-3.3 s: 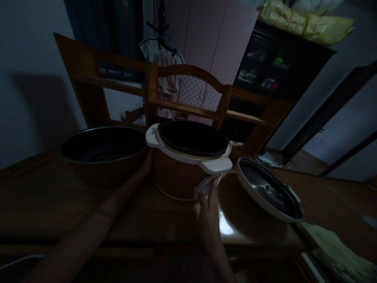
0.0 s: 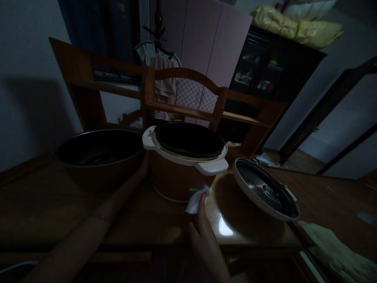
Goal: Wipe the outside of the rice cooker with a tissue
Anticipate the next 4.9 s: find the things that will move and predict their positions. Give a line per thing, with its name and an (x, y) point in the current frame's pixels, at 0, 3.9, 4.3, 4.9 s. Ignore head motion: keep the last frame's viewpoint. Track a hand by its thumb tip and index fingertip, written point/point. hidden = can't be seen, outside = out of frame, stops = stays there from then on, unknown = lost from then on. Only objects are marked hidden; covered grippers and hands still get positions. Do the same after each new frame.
white tissue: (197, 199) hidden (219, 176) (228, 148)

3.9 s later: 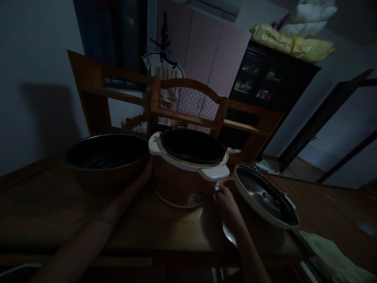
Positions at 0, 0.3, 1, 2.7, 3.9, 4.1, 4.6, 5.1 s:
white tissue: hidden (221, 182) (229, 155) (213, 191) (228, 166) (231, 161) (231, 165) (211, 189)

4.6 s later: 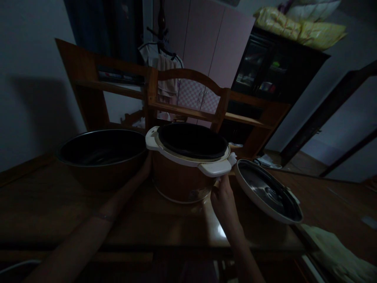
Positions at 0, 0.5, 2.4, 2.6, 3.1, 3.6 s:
white tissue: (233, 160) (212, 184) (147, 195) (151, 202) (165, 214) (177, 216)
right hand: (215, 188)/(223, 163) (210, 200)/(219, 175) (163, 204)/(152, 188) (166, 207)/(155, 196) (178, 216)/(167, 206) (189, 217)/(178, 209)

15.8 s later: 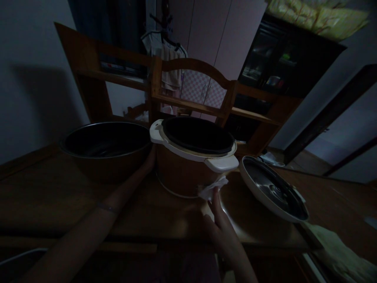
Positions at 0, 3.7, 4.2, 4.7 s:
white tissue: (213, 187) (183, 199) stops
right hand: (206, 213)/(218, 187) (169, 241)/(184, 203) stops

